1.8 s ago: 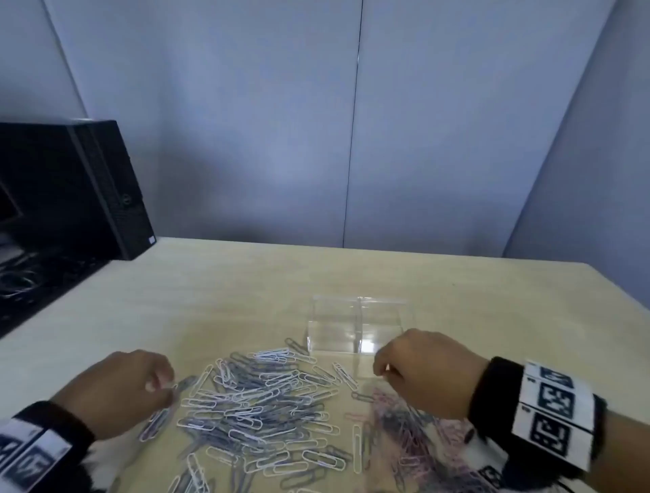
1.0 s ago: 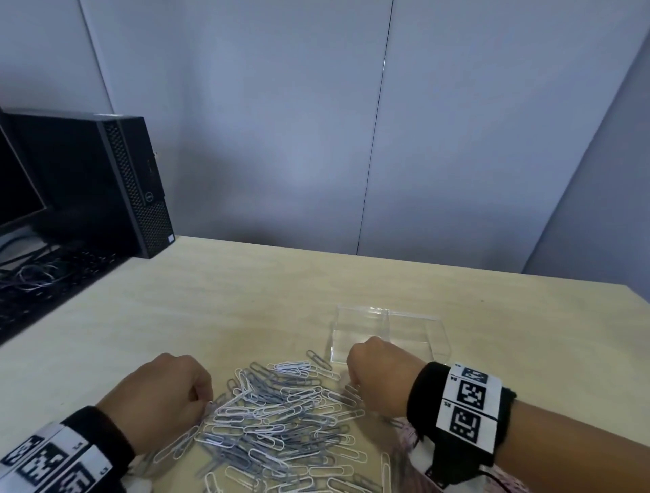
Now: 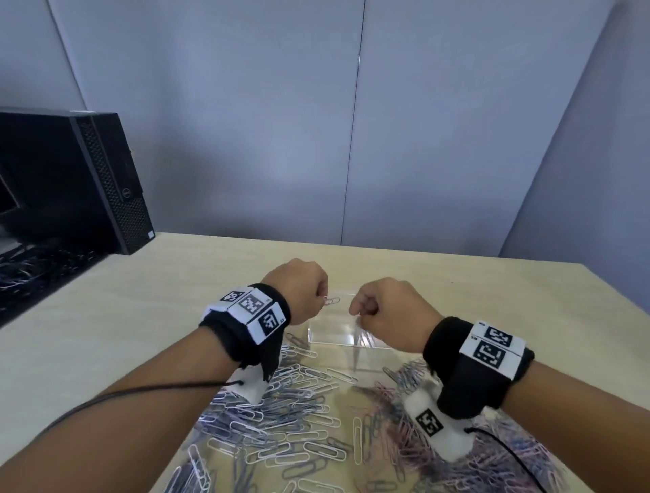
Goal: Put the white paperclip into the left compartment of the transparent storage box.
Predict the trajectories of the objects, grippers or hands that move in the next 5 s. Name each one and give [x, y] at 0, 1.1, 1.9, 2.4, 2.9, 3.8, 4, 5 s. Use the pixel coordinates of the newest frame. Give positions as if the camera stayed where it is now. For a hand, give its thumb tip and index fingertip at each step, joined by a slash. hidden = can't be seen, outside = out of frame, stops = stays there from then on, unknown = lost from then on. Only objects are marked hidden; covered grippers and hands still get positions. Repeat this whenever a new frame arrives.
white paperclip: [331, 301] [324, 336] [324, 336] [324, 336] [324, 336] [324, 336] [324, 336] hidden
white paperclip: [357, 321] [340, 335] [340, 335] [340, 335] [340, 335] [340, 335] [340, 335] hidden
white paperclip: [357, 440] [357, 440] outside [364, 486] [366, 442] [369, 382] [368, 369] hidden
white paperclip: [173, 480] [173, 480] [150, 458] [150, 422] [168, 392] [196, 348] [294, 291] hidden
left hand: [322, 296]/[323, 299] [162, 492]/[162, 478] outside/[156, 486] [152, 453]/[160, 433] [132, 407]/[142, 416] [193, 352]/[195, 352] [297, 294]/[300, 285] [195, 421]/[191, 425]
right hand: [364, 317]/[351, 318] [344, 428]/[335, 439] outside [359, 474]/[355, 488] [379, 446]/[361, 453] [353, 386]/[335, 384] [357, 371]/[338, 364] [325, 387]/[322, 397]

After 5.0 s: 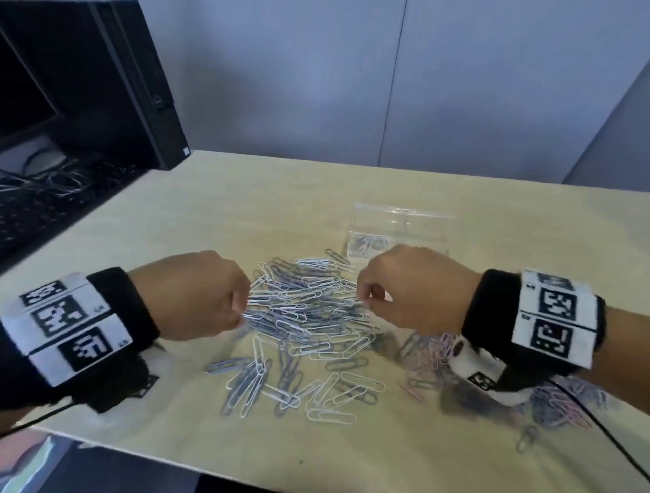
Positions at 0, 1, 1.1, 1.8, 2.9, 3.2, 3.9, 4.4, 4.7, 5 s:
white paperclip: [331, 417] [331, 417] [331, 417] [338, 423] [397, 273] [378, 225] hidden hidden hidden hidden
white paperclip: [362, 382] [350, 392] [347, 403] hidden hidden hidden hidden hidden hidden hidden
left hand: [245, 314]/[242, 318] [229, 349]/[228, 349] [234, 347]/[228, 348] [251, 333]/[262, 337] [329, 221]/[338, 221] [255, 269]/[266, 272] [268, 285]/[270, 290] [321, 317]/[321, 320] [319, 313]/[319, 316] [318, 294]/[330, 287]
right hand: [370, 295]/[366, 305] [376, 381]/[373, 379] [361, 397]/[366, 392] [352, 413]/[343, 414] [406, 266]/[401, 274] [391, 224]/[388, 229] [442, 365]/[419, 349] [383, 326]/[362, 310] [370, 311]/[365, 318] [376, 314]/[375, 323]

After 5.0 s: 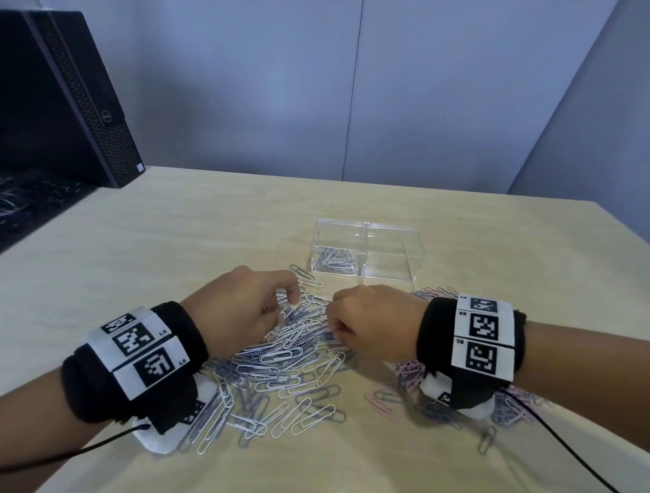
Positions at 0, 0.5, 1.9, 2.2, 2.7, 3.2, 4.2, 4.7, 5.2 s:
white paperclip: hidden hidden [181, 344] [177, 344] [178, 343] [176, 333] [188, 315] [268, 237] hidden
left hand: [282, 312]/[294, 305] [280, 253]/[296, 258] [162, 349]/[159, 354] [164, 352]/[158, 354] [165, 351]/[159, 354] [166, 341]/[159, 343] [166, 317]/[185, 323] [264, 240]/[269, 239] [337, 233]/[351, 234]
right hand: [342, 328]/[341, 337] [355, 270]/[354, 280] [360, 318]/[356, 311] [373, 330]/[351, 312] [384, 328]/[371, 330] [341, 310]/[346, 306] [352, 300]/[351, 304] [343, 300]/[333, 303] [354, 299]/[353, 305]

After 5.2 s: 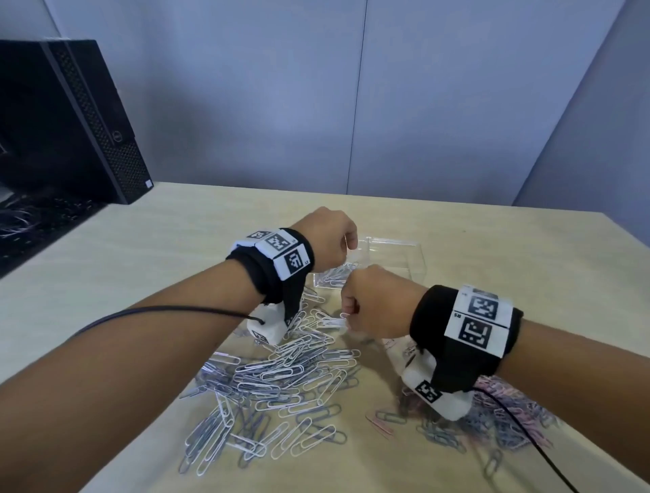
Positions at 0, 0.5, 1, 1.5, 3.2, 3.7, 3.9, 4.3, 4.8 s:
white paperclip: [335, 321] [345, 248] hidden hidden hidden hidden hidden hidden hidden
small bunch of paperclips: hidden hidden hidden [208, 414] [278, 238] [342, 239] hidden hidden hidden
white paperclip: [317, 437] [317, 437] [317, 437] [317, 437] [342, 438] [343, 436] [340, 405] [334, 350] [341, 241]
left hand: [339, 249]/[353, 250] [241, 300]/[253, 295] [212, 430]/[190, 414] [199, 421]/[185, 419] [267, 248]/[272, 244] [325, 234]/[337, 240] [330, 244]/[340, 242] [264, 295]/[273, 288] [201, 426]/[195, 415]
right hand: [356, 315]/[354, 321] [358, 249]/[354, 251] [346, 256]/[338, 252] [329, 438]/[322, 432] [347, 433]/[357, 434] [334, 418]/[341, 421] unknown

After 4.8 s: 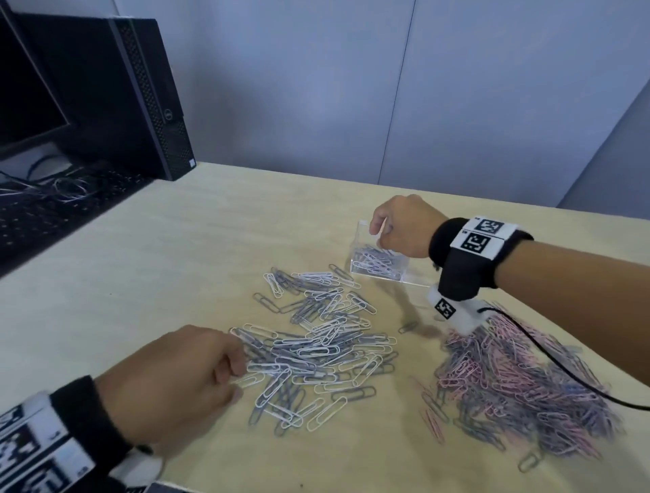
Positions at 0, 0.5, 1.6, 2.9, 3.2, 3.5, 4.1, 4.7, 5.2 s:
white paperclip: [247, 381] [253, 382] [271, 375] [298, 336] [366, 249] hidden hidden hidden hidden
white paperclip: [327, 414] [327, 414] [327, 414] [360, 427] [372, 393] [404, 337] [397, 233] hidden hidden
white paperclip: [282, 414] [282, 414] [282, 414] [282, 414] [282, 414] [282, 414] [282, 414] [282, 414] [293, 404]
left hand: [241, 392]/[236, 382] [240, 381]/[235, 381] [273, 379]/[276, 380] [292, 341]/[296, 334] [358, 249]/[365, 243] [367, 232]/[380, 236] [347, 247]/[357, 244] [299, 423]/[311, 391] [303, 395]/[306, 390]
right hand: [385, 240]/[373, 239] [359, 351]/[350, 358] [369, 345]/[344, 344] [378, 416]/[378, 416] [391, 390]/[374, 388] [412, 339]/[406, 338] [400, 243]/[387, 243] [371, 368]/[365, 377] [361, 388]/[363, 389]

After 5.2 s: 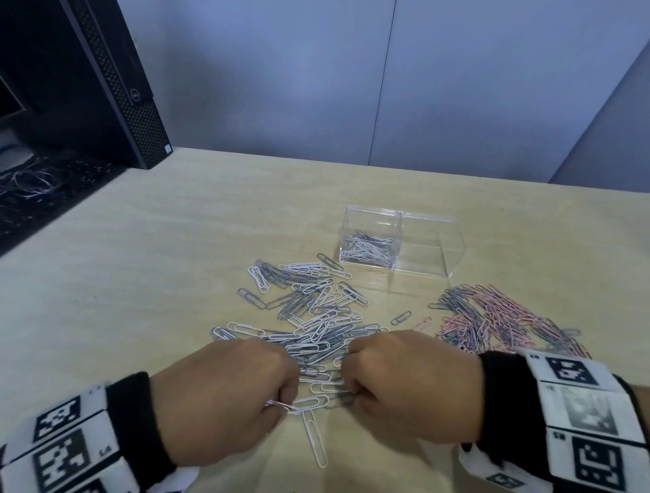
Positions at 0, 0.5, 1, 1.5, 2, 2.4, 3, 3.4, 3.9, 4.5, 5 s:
white paperclip: [282, 407] [279, 405] [277, 408] [273, 360] [336, 272] [369, 226] hidden hidden hidden hidden hidden
white paperclip: [315, 439] [315, 439] [315, 439] [315, 439] [315, 439] [315, 439] [315, 439] [315, 439] [303, 450] [246, 348] hidden
left hand: [292, 397]/[295, 391] [282, 396]/[285, 390] [278, 410]/[274, 398] [276, 367]/[268, 357] [353, 225]/[357, 223] [361, 225]/[373, 229] [321, 265]/[327, 263] [303, 380]/[315, 375] [294, 474]/[295, 472] [254, 367]/[260, 362] [247, 390]/[238, 383]
right hand: [353, 386]/[356, 385] [359, 394]/[350, 392] [340, 386]/[337, 389] [361, 388]/[350, 382] [349, 386]/[356, 390] [357, 387]/[362, 390] [386, 248]/[380, 259] [378, 221]/[375, 228] [358, 291]/[358, 303] [347, 379]/[339, 378] [358, 382]/[366, 375]

